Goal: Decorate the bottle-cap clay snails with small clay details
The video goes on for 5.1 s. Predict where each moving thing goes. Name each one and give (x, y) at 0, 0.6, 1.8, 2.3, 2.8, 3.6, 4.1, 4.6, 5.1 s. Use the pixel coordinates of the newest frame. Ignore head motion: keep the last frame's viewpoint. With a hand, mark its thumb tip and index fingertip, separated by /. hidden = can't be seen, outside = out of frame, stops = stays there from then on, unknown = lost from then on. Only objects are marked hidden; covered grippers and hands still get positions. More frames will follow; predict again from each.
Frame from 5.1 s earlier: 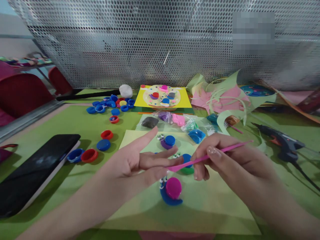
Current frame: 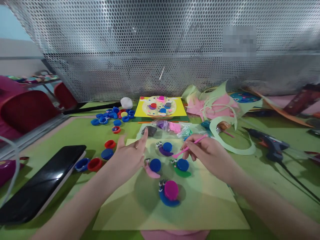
pink plastic sculpting tool: (189, 147) (188, 149) (188, 150) (188, 152) (196, 153) (197, 161) (194, 160) (195, 160) (196, 154)
left hand: (138, 153)/(150, 135) (137, 147)/(143, 129) (152, 142)/(144, 129) (154, 144)/(146, 129) (158, 151)/(151, 132) (164, 178)/(159, 174) (167, 170)/(164, 156) (160, 164)/(161, 167) (162, 167)/(161, 165)
right hand: (185, 142)/(185, 157) (184, 144)/(184, 156) (184, 145)/(184, 159) (183, 147)/(185, 162) (190, 144)/(187, 159) (197, 157)/(188, 167) (195, 154)/(186, 165) (195, 151)/(188, 165) (194, 147)/(188, 158)

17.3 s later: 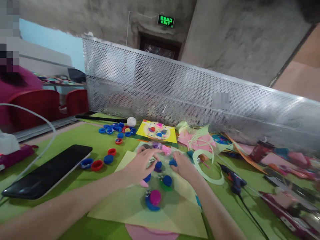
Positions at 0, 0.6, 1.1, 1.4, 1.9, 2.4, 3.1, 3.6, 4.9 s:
small bag of blue clay: (172, 162) (161, 157) (160, 159) (162, 160) (162, 162) (162, 161) (164, 158) (165, 161) (150, 147)
left hand: (161, 163)/(162, 155) (156, 158)/(156, 149) (153, 158)/(155, 138) (156, 162)/(157, 138) (155, 164)/(158, 141) (154, 160)/(156, 140) (154, 153)/(150, 159) (157, 159)/(154, 163) (147, 140)/(143, 143)
right hand: (170, 163)/(171, 157) (162, 162)/(161, 158) (165, 164)/(162, 164) (167, 166)/(167, 167) (165, 169)/(160, 162) (164, 168)/(160, 163) (161, 163)/(169, 160) (163, 153)/(170, 161) (173, 150)/(172, 148)

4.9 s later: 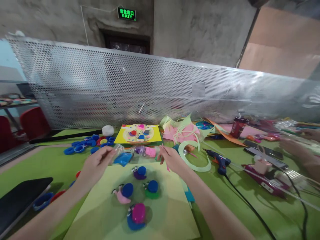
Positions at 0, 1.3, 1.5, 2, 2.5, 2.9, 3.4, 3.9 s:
small bag of blue clay: (123, 159) (103, 174) (105, 167) (101, 167) (95, 167) (95, 167) (95, 167) hidden
small bag of white clay: (175, 163) (175, 163) (175, 163) (167, 148) (139, 166) (133, 172) (129, 175) (135, 162)
left hand: (119, 151)/(116, 155) (103, 167)/(105, 170) (110, 177)/(110, 172) (113, 171)/(119, 165) (111, 184)/(119, 174) (113, 181)/(118, 159) (116, 182)/(118, 157) (114, 174)/(110, 150)
right hand: (153, 152)/(153, 150) (175, 159)/(177, 155) (174, 161)/(177, 157) (165, 149)/(168, 148) (139, 168)/(140, 164) (134, 179)/(137, 172) (134, 179)/(135, 173) (143, 162)/(140, 157)

